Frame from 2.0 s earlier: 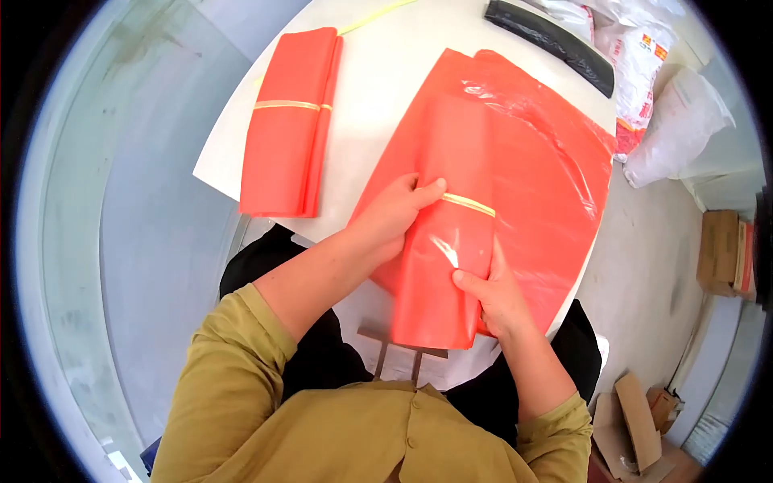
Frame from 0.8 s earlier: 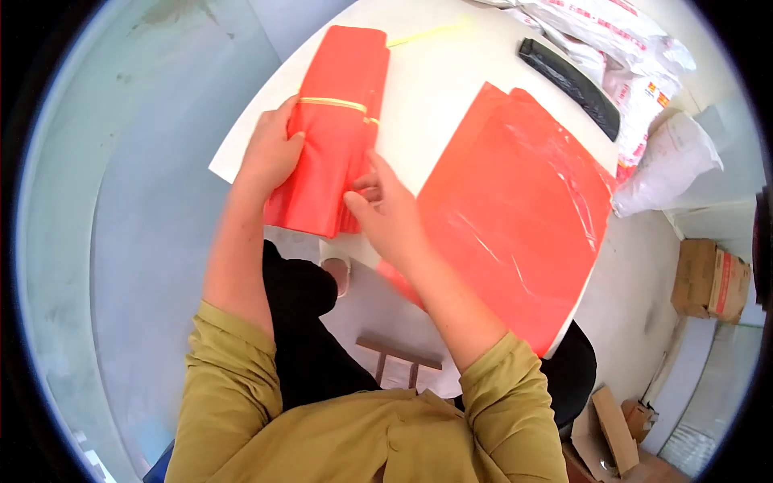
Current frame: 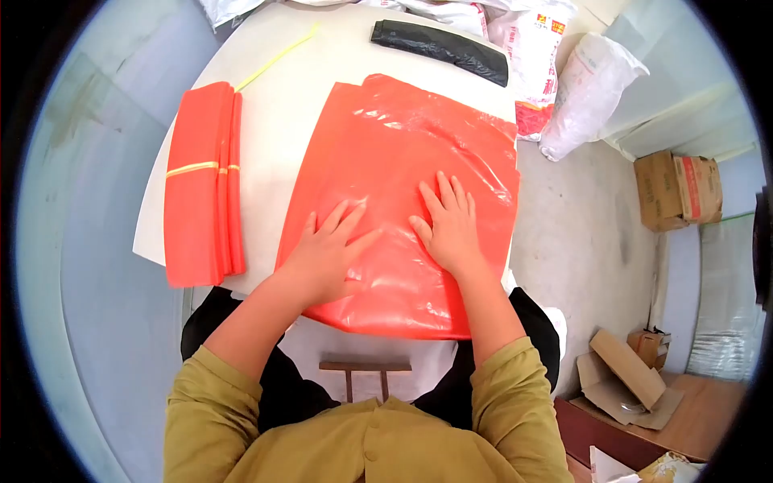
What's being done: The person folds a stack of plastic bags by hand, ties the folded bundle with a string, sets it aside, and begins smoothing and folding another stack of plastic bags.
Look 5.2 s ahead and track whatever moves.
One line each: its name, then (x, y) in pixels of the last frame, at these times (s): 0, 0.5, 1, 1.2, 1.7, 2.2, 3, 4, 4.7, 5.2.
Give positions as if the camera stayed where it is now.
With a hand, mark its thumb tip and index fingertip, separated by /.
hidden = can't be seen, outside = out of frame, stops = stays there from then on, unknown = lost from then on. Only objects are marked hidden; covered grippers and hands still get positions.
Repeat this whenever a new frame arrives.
loose stack of red plastic bags: (405, 199) (403, 206) (404, 205) (406, 207) (402, 205) (412, 204) (549, 363) (378, 226) stops
left hand: (357, 289)/(375, 230) (358, 284)/(377, 226) (367, 278)/(379, 220) (368, 271)/(379, 212) (368, 269)/(379, 211) (345, 203)/(318, 149) (330, 364)/(345, 354) (292, 266)/(268, 272) (354, 252)/(357, 213) (345, 185)/(336, 136)
right hand: (413, 220)/(425, 185) (446, 144)/(463, 115) (453, 136)/(462, 128) (459, 110)/(461, 113) (452, 117)/(460, 103) (495, 137)/(495, 125) (690, 309)/(698, 278) (400, 139)/(398, 128) (407, 193)/(408, 176) (408, 205)/(404, 182)

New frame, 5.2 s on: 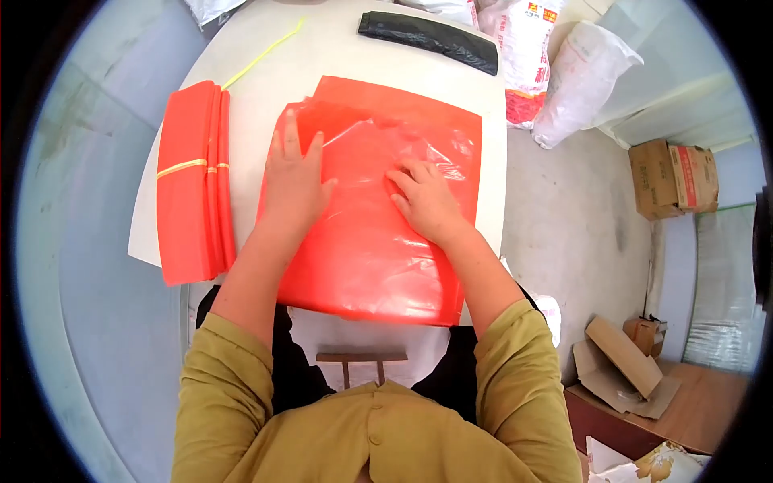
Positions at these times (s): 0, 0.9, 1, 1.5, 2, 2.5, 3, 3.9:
left hand: (333, 179)/(322, 131) (361, 234)/(363, 178) (362, 234)/(364, 178) (375, 208)/(366, 173) (372, 187)/(378, 177) (382, 193)/(379, 172) (378, 183)/(375, 171) (399, 197)/(401, 189)
right hand: (396, 196)/(392, 174) (447, 151)/(456, 130) (449, 150)/(458, 129) (443, 171)/(456, 127) (387, 297)/(369, 281) (449, 304)/(435, 277) (446, 240)/(444, 194) (424, 201)/(424, 190)

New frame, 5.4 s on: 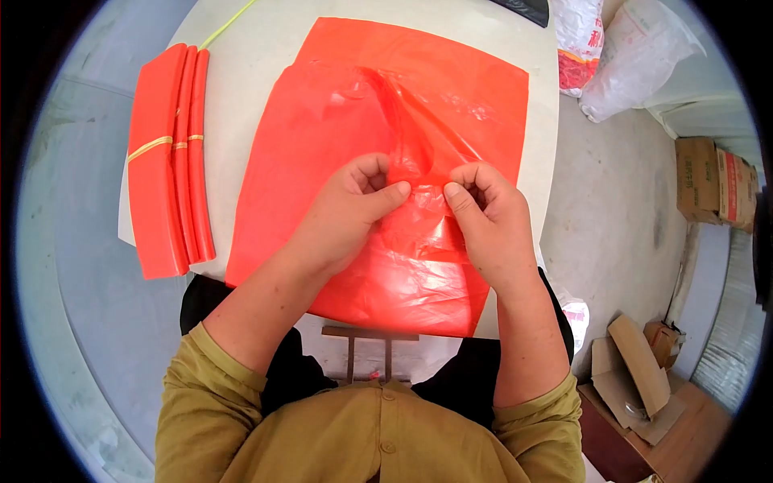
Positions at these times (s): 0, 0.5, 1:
right hand: (448, 191)/(446, 188) (432, 207)/(442, 175) (506, 155)/(526, 134)

